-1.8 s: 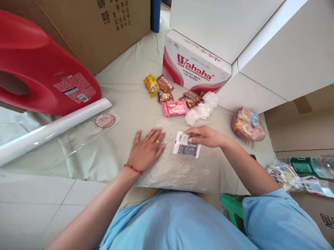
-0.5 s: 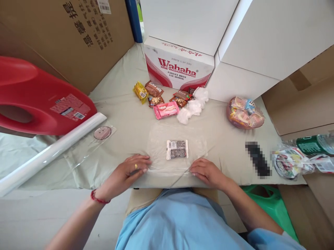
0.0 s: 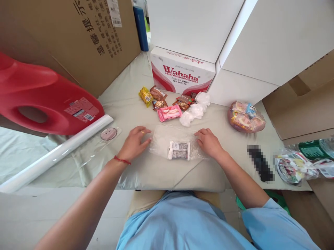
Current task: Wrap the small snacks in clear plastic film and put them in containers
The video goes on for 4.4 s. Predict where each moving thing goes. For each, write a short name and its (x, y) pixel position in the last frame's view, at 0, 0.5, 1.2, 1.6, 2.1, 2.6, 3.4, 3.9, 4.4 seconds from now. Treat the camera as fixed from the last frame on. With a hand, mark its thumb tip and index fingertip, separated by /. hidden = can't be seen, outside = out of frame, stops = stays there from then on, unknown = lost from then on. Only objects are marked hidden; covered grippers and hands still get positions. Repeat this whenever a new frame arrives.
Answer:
white and dark snack packet: (179, 151) (181, 150) (178, 149) (179, 149) (178, 151) (179, 150) (171, 150) (177, 147) (173, 149)
clear plastic film sheet: (176, 144) (177, 144) (178, 148) (177, 149) (179, 151) (184, 151) (171, 150) (177, 147) (173, 149)
left hand: (149, 137)/(150, 134) (177, 155)/(182, 150) (175, 155)/(177, 157) (146, 145)/(150, 144) (160, 149)/(157, 150) (187, 160)/(186, 152) (174, 172)/(180, 165) (160, 170)/(167, 169) (162, 166)/(168, 165)
right hand: (197, 139)/(193, 136) (177, 133)/(179, 126) (180, 156)/(170, 152) (176, 164)/(167, 157) (183, 172)/(176, 159) (191, 163)/(186, 161) (170, 150)/(169, 150) (171, 153)/(171, 151) (164, 156)/(172, 149)

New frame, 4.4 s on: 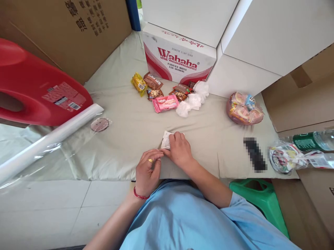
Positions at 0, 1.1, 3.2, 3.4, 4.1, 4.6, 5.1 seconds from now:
white and dark snack packet: (170, 141) (172, 135) (246, 106) (248, 107) stops
clear plastic film sheet: (170, 141) (172, 135) (246, 106) (248, 107) stops
clear plastic film sheet: (183, 109) (183, 109) (183, 109) (183, 109) (197, 116) (189, 122) (194, 123)
left hand: (158, 158)/(164, 157) (151, 161)/(159, 164) (160, 154)/(163, 153) (160, 154)/(163, 153) (158, 154)/(161, 153) (193, 125)/(187, 123) (183, 118)/(183, 125)
right hand: (161, 148)/(169, 141) (168, 145)/(164, 143) (245, 104)/(243, 102) (225, 100)/(221, 99) (197, 117)/(197, 116) (194, 124)/(193, 124) (200, 121)/(201, 123)

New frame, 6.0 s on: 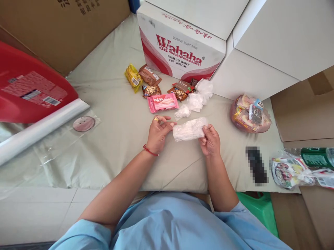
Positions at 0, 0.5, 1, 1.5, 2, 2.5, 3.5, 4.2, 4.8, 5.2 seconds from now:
clear plastic film sheet: (190, 129) (191, 132) (187, 126) (191, 129) (184, 127) (180, 128) (175, 129) (163, 150) (177, 148) (172, 145)
left hand: (174, 123)/(166, 123) (183, 132)/(181, 135) (172, 122)/(174, 124) (180, 131)/(177, 131) (165, 117)/(160, 118) (174, 126)/(171, 127) (187, 138)/(184, 139) (126, 148)/(118, 144) (161, 139)/(160, 126) (159, 142)/(159, 129)
right hand: (204, 126)/(206, 130) (200, 128)/(198, 125) (198, 129)/(200, 130) (217, 124)/(205, 127) (207, 128)/(208, 126) (200, 132)/(201, 134) (195, 132)/(190, 136) (195, 133)/(197, 137) (205, 143)/(205, 145) (191, 133)/(188, 130)

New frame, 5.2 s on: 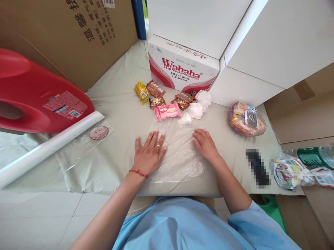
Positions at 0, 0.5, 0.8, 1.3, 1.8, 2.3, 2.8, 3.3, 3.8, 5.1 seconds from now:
brown snack packet with red ends: (184, 97) (184, 97) (184, 97) (184, 97) (185, 96) (182, 136) (176, 150) (185, 141) (176, 150) (172, 143)
bunch of folded plastic film pieces: (197, 108) (199, 103) (210, 103) (212, 106) stops
right hand: (194, 138)/(191, 135) (192, 115)/(190, 113) (211, 111)/(207, 110) (199, 117)/(197, 118) (190, 97)/(188, 98) (191, 134)/(186, 135) (177, 154)/(174, 143) (185, 147)/(183, 136) (180, 135)/(179, 133) (175, 148)/(169, 139)

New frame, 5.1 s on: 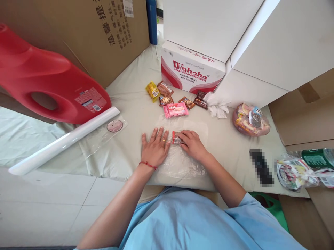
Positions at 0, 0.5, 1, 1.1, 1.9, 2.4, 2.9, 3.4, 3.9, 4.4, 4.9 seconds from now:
clear plastic film sheet: (182, 149) (182, 149) (179, 149) (178, 148) (179, 135) (182, 135) (181, 143) (178, 144) (182, 144) stops
left hand: (170, 141)/(169, 131) (163, 144)/(162, 133) (143, 172)/(160, 161) (144, 170)/(157, 160) (170, 151)/(178, 146) (179, 144)/(183, 138) (169, 148)/(177, 148) (150, 133)/(146, 129) (167, 139)/(164, 128) (174, 142)/(174, 142) (183, 156)/(187, 147)
right hand: (181, 144)/(176, 135) (189, 183)/(186, 168) (201, 163)/(195, 162) (203, 159)/(197, 159) (192, 123)/(190, 119) (183, 126)/(182, 126) (182, 150)/(171, 148) (179, 152)/(170, 152) (178, 151)/(171, 152) (179, 151)/(172, 152) (199, 146)/(200, 141)

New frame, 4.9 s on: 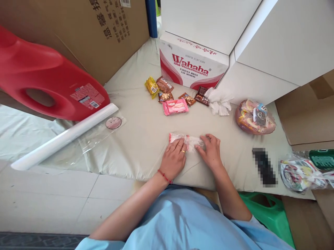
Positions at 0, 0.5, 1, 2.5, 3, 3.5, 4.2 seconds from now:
clear plastic film sheet: (184, 142) (173, 139) (170, 140) (236, 130) (285, 107) (265, 116) (268, 120)
brown snack packet with red ends: (179, 142) (173, 139) (170, 140) (236, 130) (285, 107) (265, 116) (268, 120)
left hand: (182, 154)/(187, 145) (181, 154)/(186, 146) (159, 155)/(167, 155) (194, 129)/(193, 129) stops
right hand: (199, 144)/(200, 138) (175, 136)/(171, 137) (165, 141)/(168, 139) (244, 131)/(244, 131) (294, 108)/(291, 107) (274, 118)/(273, 120) (244, 106)/(239, 104)

